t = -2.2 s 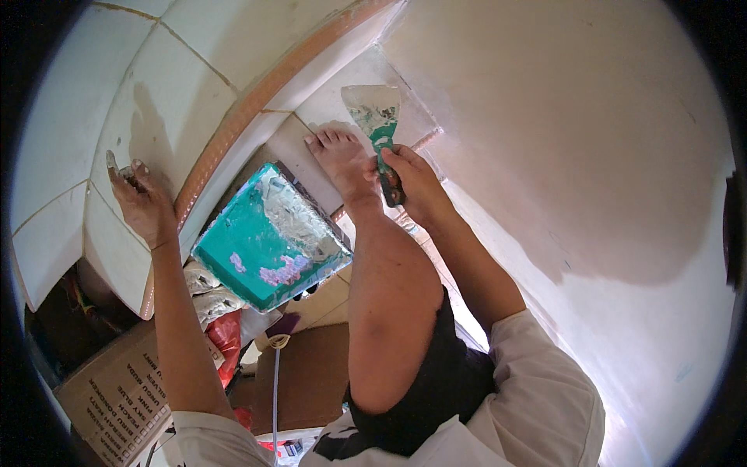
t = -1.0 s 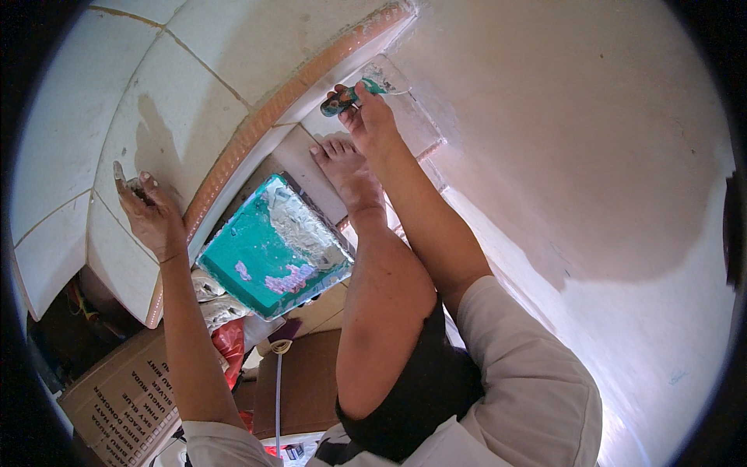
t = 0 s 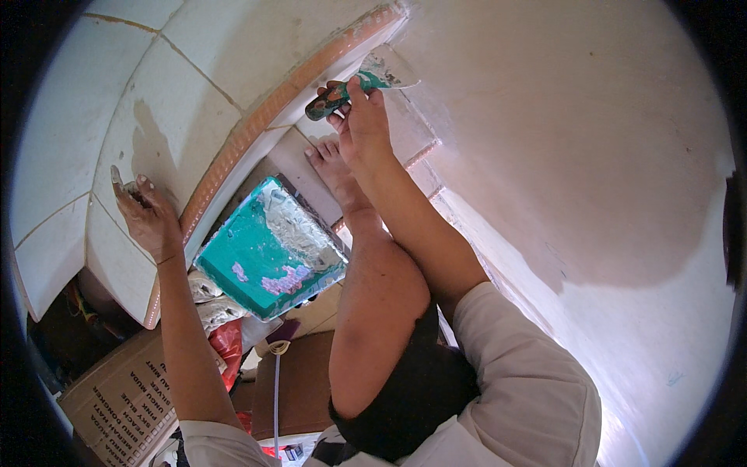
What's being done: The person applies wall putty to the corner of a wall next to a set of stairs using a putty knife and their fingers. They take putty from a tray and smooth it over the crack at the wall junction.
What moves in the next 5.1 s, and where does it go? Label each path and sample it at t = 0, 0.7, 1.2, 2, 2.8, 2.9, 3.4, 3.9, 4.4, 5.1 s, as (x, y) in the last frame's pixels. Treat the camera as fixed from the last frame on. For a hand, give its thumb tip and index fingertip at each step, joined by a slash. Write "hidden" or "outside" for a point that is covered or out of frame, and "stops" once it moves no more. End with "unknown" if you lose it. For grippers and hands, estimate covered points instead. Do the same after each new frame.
putty knife with green and black handle: (365, 82) (373, 76) (353, 123) outside (479, 428) (466, 401) (482, 355) (481, 372) (448, 368) (354, 277)
left hand: (142, 177)/(117, 168) (142, 176)/(117, 167) (143, 175)/(115, 169) (303, 367)/(283, 364) (309, 357)/(289, 355) (306, 359)/(287, 359) (313, 373)/(295, 371) (424, 390)/(421, 385) (392, 371)/(394, 363) (303, 270)/(294, 252)
right hand: (355, 78)/(353, 82) (362, 72)/(357, 79) (331, 157)/(328, 136) outside (484, 432)/(471, 425) (476, 402)/(466, 398) (494, 357)/(482, 355) (491, 377)/(476, 369) (457, 375)/(443, 366) (364, 285)/(357, 285)

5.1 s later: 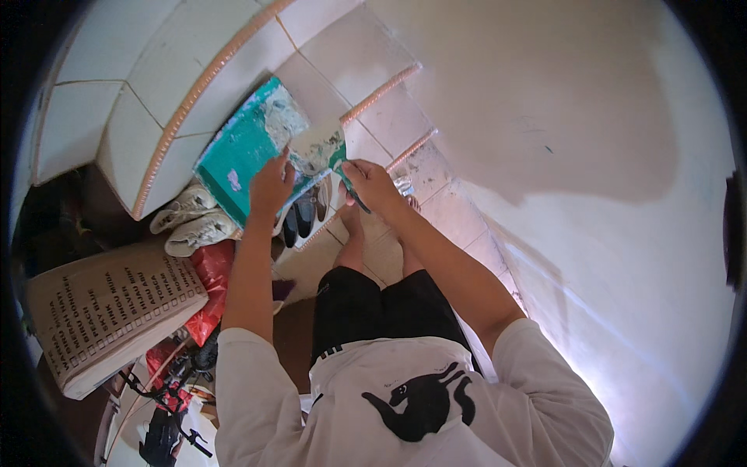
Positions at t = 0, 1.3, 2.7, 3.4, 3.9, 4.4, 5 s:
putty knife with green and black handle: (337, 161) (403, 106) (410, 121) (433, 144) (417, 125) (431, 143) (432, 152)
left hand: (292, 165)/(286, 149) (266, 199)/(259, 187) (292, 202)/(278, 193) (355, 207)/(335, 192) (386, 208)/(376, 200) (395, 208)/(390, 196) (397, 204)/(392, 193)
right hand: (346, 166)/(341, 175) (397, 113)/(401, 115) (403, 125)/(409, 127) (420, 149)/(424, 151) (418, 130)/(418, 136) (433, 147)/(433, 155) (427, 161)/(433, 158)

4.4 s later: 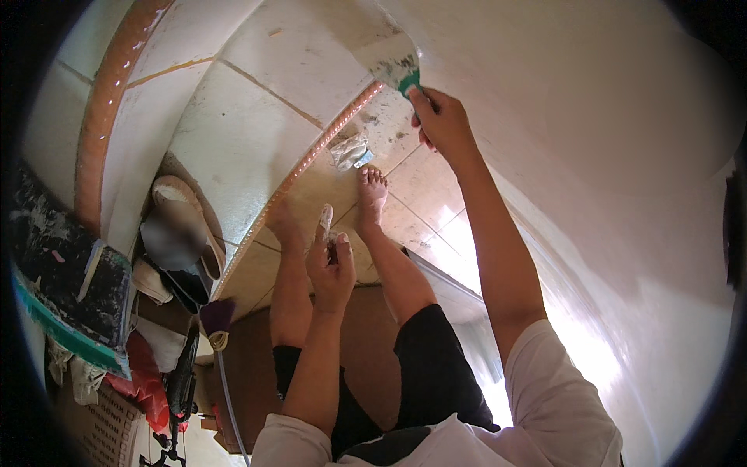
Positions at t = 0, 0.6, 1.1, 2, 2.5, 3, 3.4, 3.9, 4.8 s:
putty knife with green and black handle: (409, 82) (412, 107) (424, 85) (507, 297) (484, 317) (522, 328) (523, 327) (548, 292) (541, 326)
left hand: (340, 238)/(327, 212) (345, 232)/(331, 206) (333, 231)/(320, 206) outside outside (153, 451)/(160, 449) unknown
right hand: (414, 93)/(411, 107) (403, 128)/(414, 119) (408, 99)/(425, 92) (500, 311)/(506, 302) (477, 329)/(482, 318) (513, 339)/(517, 330) (520, 339)/(524, 328) (547, 309)/(551, 295) (541, 348)/(542, 333)

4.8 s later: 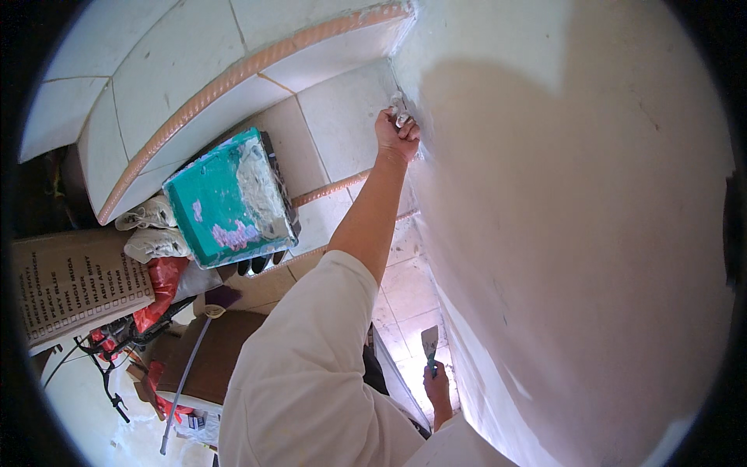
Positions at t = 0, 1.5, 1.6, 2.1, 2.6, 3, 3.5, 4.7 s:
putty knife with green and black handle: (431, 356) (435, 349) (434, 347) (436, 346) (436, 344) stops
left hand: (393, 107)/(396, 116) (411, 131)/(400, 107) (411, 133)/(400, 109) (408, 137)/(400, 115) (408, 114)/(398, 91) (407, 132)/(402, 108) (405, 108)/(395, 84) (395, 99)/(397, 106)
right hand: (427, 368)/(432, 364) (431, 359)/(434, 354) (431, 359)/(434, 355) (432, 357)/(436, 353) (432, 356)/(436, 352) stops

